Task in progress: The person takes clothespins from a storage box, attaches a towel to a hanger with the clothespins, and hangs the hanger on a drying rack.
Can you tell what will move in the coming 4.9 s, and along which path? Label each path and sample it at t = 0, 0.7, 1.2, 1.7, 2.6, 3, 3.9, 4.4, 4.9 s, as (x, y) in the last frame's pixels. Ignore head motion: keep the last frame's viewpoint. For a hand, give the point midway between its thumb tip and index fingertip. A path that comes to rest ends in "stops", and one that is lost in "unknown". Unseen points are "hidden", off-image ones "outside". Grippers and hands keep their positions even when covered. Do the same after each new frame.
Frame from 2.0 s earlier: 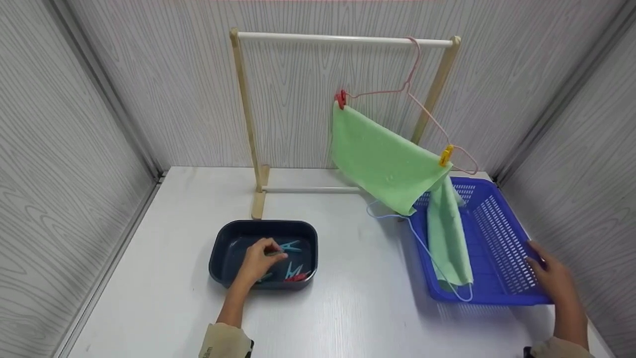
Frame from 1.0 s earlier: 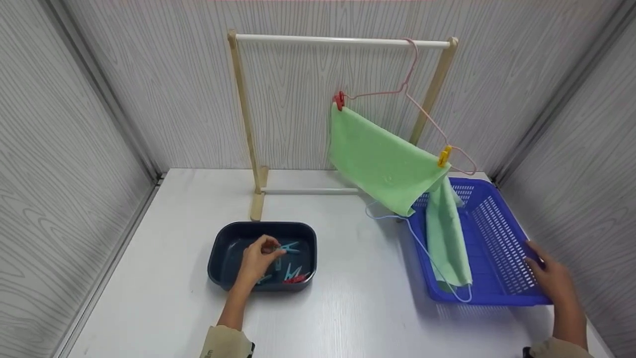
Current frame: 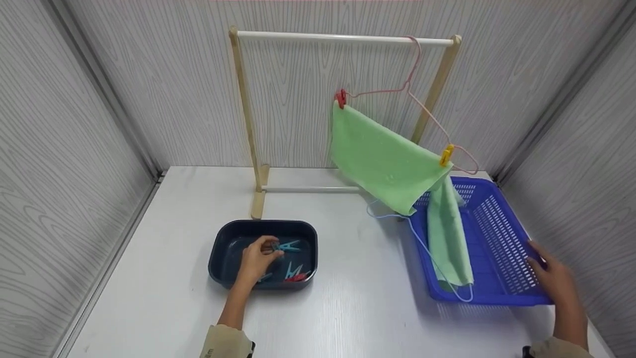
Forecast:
blue wire hanger: (409, 220) (409, 220) (409, 220) (409, 220) (410, 221) (414, 223) (469, 213) (497, 203) (532, 200)
light green towel: (448, 234) (448, 234) (448, 234) (448, 234) (446, 228) (448, 229) (456, 240) (458, 243) (471, 239)
right hand: (524, 244) (524, 245) (526, 244) (473, 251) (434, 269) (442, 268) (492, 261) (519, 264) (548, 268)

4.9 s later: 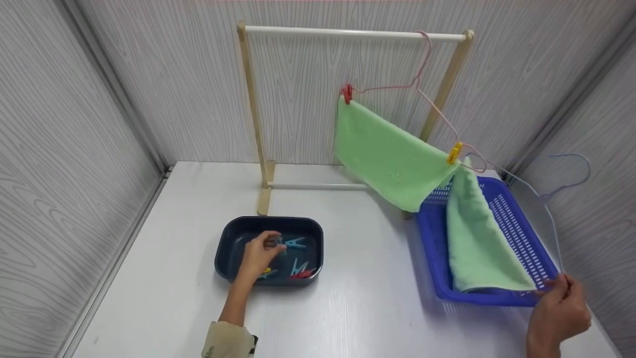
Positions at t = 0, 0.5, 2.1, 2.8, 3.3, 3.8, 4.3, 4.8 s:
blue wire hanger: (543, 200) (546, 217) (499, 211) (489, 208) (474, 210) (467, 197) (435, 187) (428, 184)
light green towel: (479, 239) (496, 251) (477, 249) (471, 247) (450, 244) (420, 235) (409, 238) (407, 237)
light blue clothespin: (280, 242) (281, 241) (281, 239) (282, 237) (283, 237) (282, 237) (283, 235) (286, 225)
left hand: (279, 236) (280, 237) (281, 234) (282, 232) (283, 231) (281, 229) (281, 223) (282, 215)
right hand: (559, 270) (582, 291) (576, 273) (566, 265) (542, 259) (521, 238) (502, 226) (497, 225)

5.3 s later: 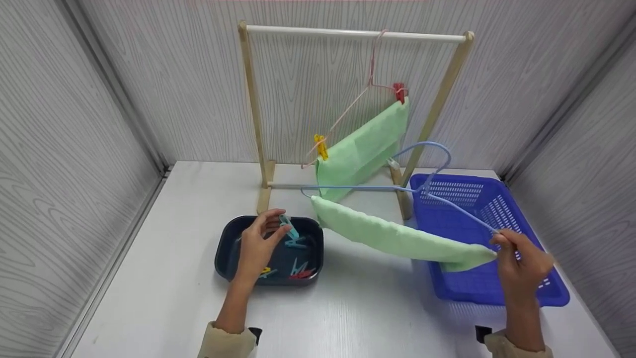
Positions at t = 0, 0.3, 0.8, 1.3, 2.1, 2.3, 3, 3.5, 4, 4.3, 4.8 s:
blue wire hanger: (418, 191) (417, 187) (410, 171) (395, 169) (391, 166) (391, 166) (393, 172) (387, 175) (388, 179) (387, 181) (383, 192)
light green towel: (399, 240) (394, 240) (384, 232) (371, 239) (366, 234) (366, 234) (368, 238) (365, 242) (366, 245) stops
light blue clothespin: (289, 227) (289, 223) (288, 215) (284, 213) (280, 206) (280, 206) (280, 204) (278, 204) (277, 205) stops
left hand: (284, 214) (283, 212) (280, 209) (278, 208) (274, 201) (275, 200) (274, 200) (272, 199) (273, 200) stops
right hand: (494, 229) (488, 225) (479, 209) (465, 206) (458, 203) (458, 204) (461, 208) (457, 210) (457, 211) (458, 213) (458, 219)

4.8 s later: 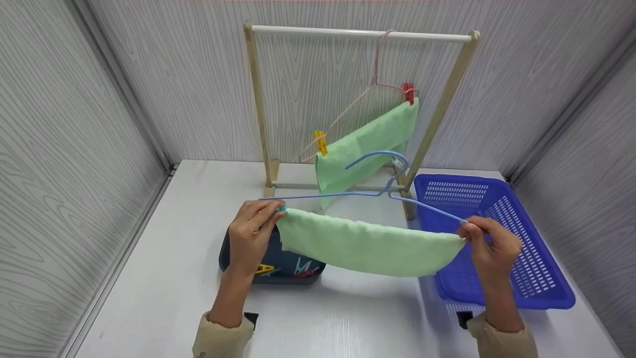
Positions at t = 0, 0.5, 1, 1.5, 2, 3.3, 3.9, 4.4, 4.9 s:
blue wire hanger: (387, 192) (383, 187) (400, 175) (410, 166) (416, 163) stops
light green towel: (369, 248) (368, 243) (372, 242) (378, 233) (382, 232) stops
light blue clothespin: (281, 209) (282, 203) (289, 195) (301, 177) (307, 172) (312, 170) stops
left hand: (280, 203) (277, 199) (280, 200) (273, 207) (282, 232) (292, 260) (300, 257) (300, 258) (298, 251)
right hand: (462, 220) (457, 217) (466, 212) (473, 207) (480, 207) (483, 208) (479, 211) stops

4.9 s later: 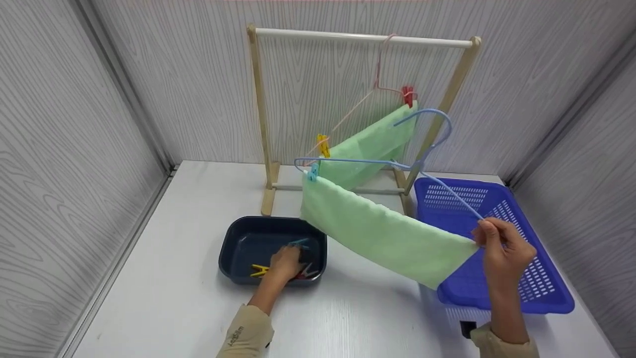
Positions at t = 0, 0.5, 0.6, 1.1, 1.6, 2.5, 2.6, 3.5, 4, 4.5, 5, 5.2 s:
blue wire hanger: (417, 167) (417, 167) (417, 167) (416, 167) (412, 169) (408, 169) (408, 169) (416, 161) (412, 168) (409, 155) (403, 147) (399, 144)
light green towel: (385, 237) (384, 237) (385, 236) (384, 237) (383, 238) (380, 236) (380, 237) (384, 225) (378, 240) (371, 227) (367, 220) (362, 218)
light blue clothespin: (314, 172) (314, 172) (314, 172) (313, 173) (310, 177) (305, 179) (305, 180) (316, 165) (307, 177) (299, 168) (296, 159) (291, 157)
light blue clothespin: hidden hidden hidden hidden (296, 246) (306, 233) (309, 233) (312, 231) (317, 235) (325, 233) (334, 230) (336, 227)
left hand: (298, 253) (297, 254) (297, 254) (296, 251) (295, 240) (309, 226) (312, 227) (314, 226) (318, 228) (325, 228) (333, 224) (336, 221)
right hand: (479, 216) (478, 215) (478, 215) (479, 215) (477, 213) (472, 214) (471, 214) (475, 211) (467, 212) (463, 199) (456, 191) (451, 191)

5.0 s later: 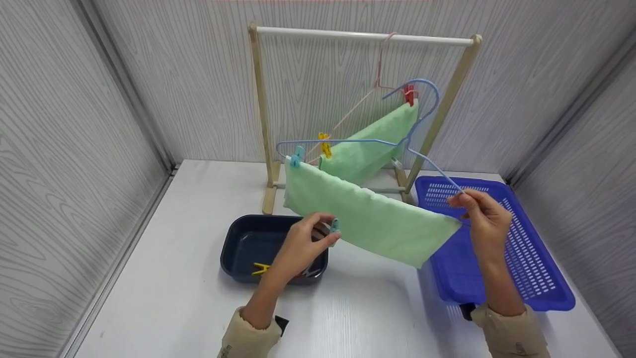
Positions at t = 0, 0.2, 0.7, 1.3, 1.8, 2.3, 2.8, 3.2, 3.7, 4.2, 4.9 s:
blue wire hanger: (404, 145) (400, 142) (386, 148) (383, 148) (380, 149) (378, 150) (376, 151) (375, 151) (372, 151) stops
light green towel: (368, 218) (363, 216) (361, 219) (361, 226) (336, 211) (333, 211) (336, 212) (336, 214) stops
light blue clothespin: (297, 157) (292, 155) (285, 162) (280, 163) (277, 165) (275, 166) (274, 166) (274, 166) (270, 165) (267, 166) (264, 166)
light blue clothespin: (335, 228) (337, 225) (349, 208) (366, 200) (391, 199) (400, 200) (404, 201) (408, 201) (412, 202) (416, 204) (420, 212)
left hand: (334, 222) (337, 219) (348, 203) (366, 195) (392, 195) (399, 195) (404, 196) (409, 196) (411, 197) (414, 199) (418, 208)
right hand: (457, 189) (451, 189) (441, 191) (437, 190) (435, 191) (433, 192) (432, 192) (431, 193) stops

